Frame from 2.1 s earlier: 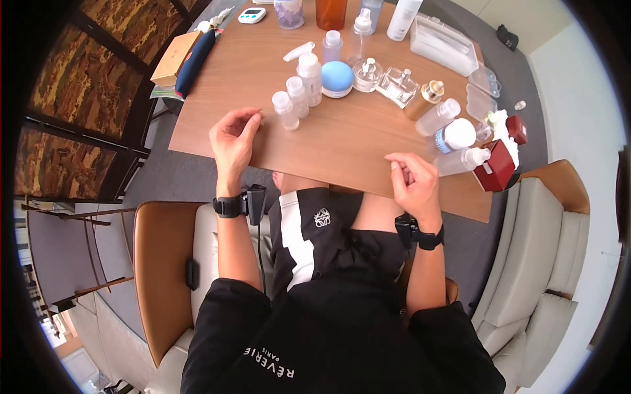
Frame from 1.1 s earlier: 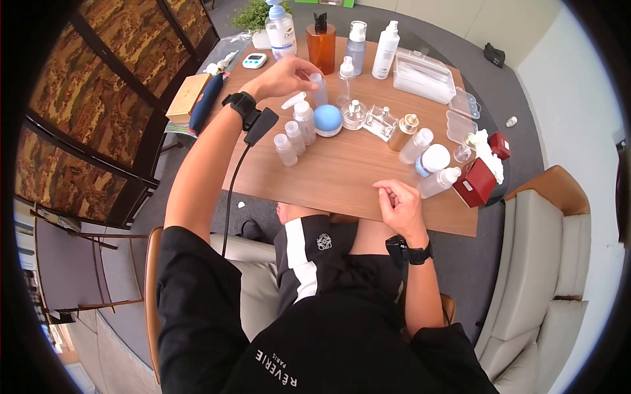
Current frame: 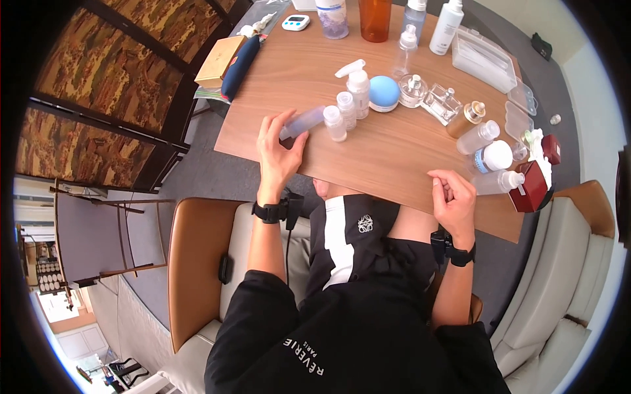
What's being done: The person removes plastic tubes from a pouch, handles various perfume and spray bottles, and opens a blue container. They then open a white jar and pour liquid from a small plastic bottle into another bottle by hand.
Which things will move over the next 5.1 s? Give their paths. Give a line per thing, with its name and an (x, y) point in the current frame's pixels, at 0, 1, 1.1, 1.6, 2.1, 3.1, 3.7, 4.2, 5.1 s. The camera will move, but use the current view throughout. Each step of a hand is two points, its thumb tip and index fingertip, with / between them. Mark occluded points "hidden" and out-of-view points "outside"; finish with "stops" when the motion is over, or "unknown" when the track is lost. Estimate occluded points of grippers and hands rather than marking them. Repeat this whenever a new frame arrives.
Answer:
small lavender plastic bottle: (304, 121) (307, 137) (309, 138) (317, 137) (321, 137) stops
left hand: (304, 131)/(294, 110) (320, 145)/(290, 113) (321, 148)/(297, 120) (327, 153)/(309, 137) (333, 169)/(309, 125) (293, 118)/(291, 114) (291, 119)/(289, 119) stops
right hand: (437, 179)/(433, 175) (435, 180)/(431, 176) (437, 178)/(434, 175) (436, 179)/(432, 175) (436, 179)/(433, 175) (434, 182)/(428, 177) (408, 38)/(406, 17) (400, 35)/(410, 7) (383, 50)/(397, 12)

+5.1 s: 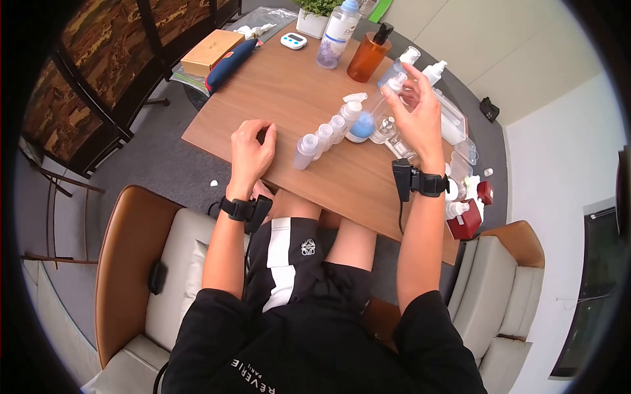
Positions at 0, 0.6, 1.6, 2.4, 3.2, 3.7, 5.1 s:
small lavender plastic bottle: (306, 151) (306, 151) (306, 151) (306, 151) (306, 151) (317, 169) (363, 165)
tall clear spray bottle: (387, 97) (385, 96) (385, 96) (398, 101) (383, 170) (379, 173) (383, 158)
left hand: (272, 126)/(269, 126) (278, 129)/(276, 129) (280, 133)/(278, 131) (278, 132)/(277, 131) (274, 135)/(276, 127) (317, 183)/(309, 164) (359, 181)/(357, 150)
right hand: (383, 90)/(403, 64) (388, 193)/(388, 192) (387, 200)/(387, 198) (392, 107)/(411, 87) (372, 181)/(389, 162) (372, 184)/(388, 163) (380, 181)/(398, 160)

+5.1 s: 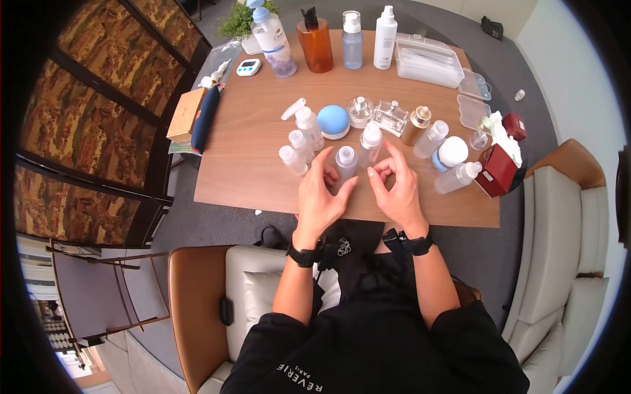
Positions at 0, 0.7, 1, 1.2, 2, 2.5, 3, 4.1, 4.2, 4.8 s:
small lavender plastic bottle: (345, 164) (267, 187) (286, 184) (270, 180) (250, 91) (238, 100) (234, 95) stops
tall clear spray bottle: (370, 144) (321, 187) (324, 192) (335, 185) (372, 185) stops
small frosted capped bottle: (293, 161) (293, 161) (293, 161) (293, 161) (293, 161) (293, 161) (293, 161) (294, 161) (294, 161) (228, 123)
left hand: (351, 179)/(334, 150) (284, 193)/(268, 196) (304, 190)/(284, 197) (286, 185)/(268, 193) (263, 103)/(251, 108) (253, 109)/(241, 115) (250, 107)/(236, 110) (310, 177)/(287, 163) (306, 171)/(287, 167) (244, 136)/(229, 134)
right hand: (372, 171)/(382, 141) (365, 186)/(360, 159) (351, 197)/(346, 171) (354, 195)/(354, 170) stops

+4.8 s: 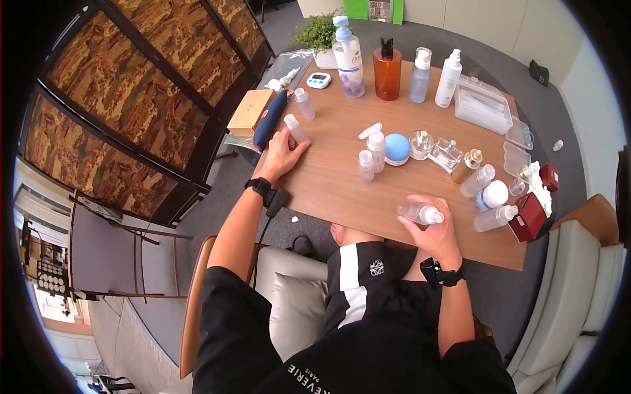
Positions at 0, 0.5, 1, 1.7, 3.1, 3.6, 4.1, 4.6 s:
small frosted capped bottle: (366, 165) (366, 165) (366, 165) (366, 167) (282, 148) stops
white long-nozzle spray bottle: (377, 149) (377, 149) (377, 149) (377, 149) (377, 149) (377, 149) (368, 141) (330, 100)
left hand: (308, 144)/(294, 140) (308, 137)/(290, 140) (309, 152)/(287, 139) (374, 185)/(356, 175) (299, 161)/(280, 162) (336, 187)/(323, 186) (375, 161)/(357, 160) (340, 118)/(326, 117)

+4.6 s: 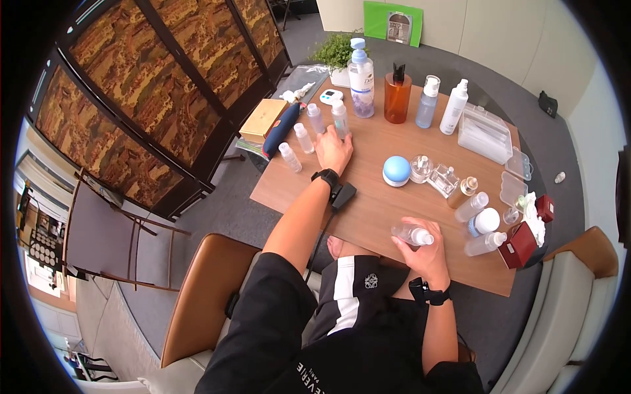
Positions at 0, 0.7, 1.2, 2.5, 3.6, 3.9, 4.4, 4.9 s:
tall clear spray bottle: (412, 234) (412, 236) (416, 229) (329, 135) stops
frosted spray bottle: (485, 243) (485, 243) (485, 243) (485, 243) (485, 243) (485, 243) (440, 235) (354, 194)
left hand: (348, 136)/(335, 133) (358, 177)/(349, 170) (397, 254)/(407, 218) (340, 153)/(326, 149) (385, 216)/(375, 220) (383, 215)/(371, 219) (391, 242)/(390, 215) (363, 210)/(345, 202)
right hand: (396, 241)/(406, 222) (397, 239)/(407, 221) (396, 239)/(408, 222) (398, 235)/(403, 225) (468, 269)/(468, 271) (473, 253)/(498, 243) (428, 245)/(441, 243) (388, 234)/(397, 215)

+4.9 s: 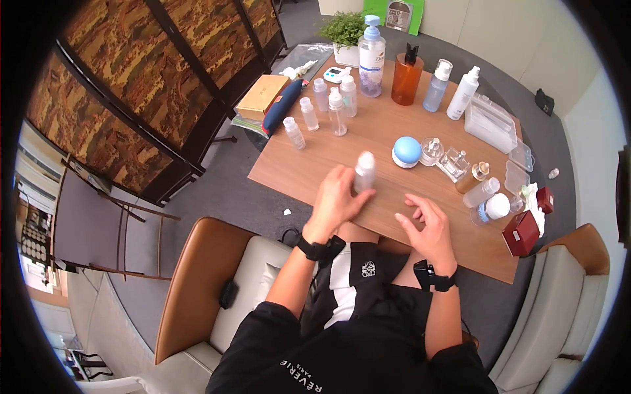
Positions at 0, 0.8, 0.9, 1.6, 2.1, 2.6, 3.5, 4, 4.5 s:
frosted spray bottle: (365, 173) (319, 131) stops
round glass perfume bottle: (431, 151) (431, 151) (431, 151) (424, 161) (419, 168) (391, 166) stops
white-lidded jar with blue label: (494, 208) (494, 208) (494, 208) (495, 207) (486, 203) (447, 207) (416, 191) stops
frosted bottle with wide cap: (481, 192) (481, 192) (481, 192) (481, 192) (473, 187) (443, 186) (425, 165) stops
gold cosmetic bottle: (472, 177) (472, 177) (472, 177) (472, 177) (472, 177) (472, 177) (462, 171) (476, 148) (473, 139)
left hand: (372, 191)/(353, 182) (333, 152)/(314, 143) (326, 155)/(307, 144) (429, 171)/(437, 127) (413, 179)/(417, 156) (386, 182)/(391, 145) (416, 212)/(407, 184) stops
right hand: (400, 217)/(409, 197) (411, 219)/(414, 213) (415, 218)/(417, 212) (479, 213)/(507, 190) (462, 210)/(477, 183) (422, 204)/(450, 185) (456, 188)/(474, 159) (472, 163)/(481, 157) (466, 150)/(477, 147)

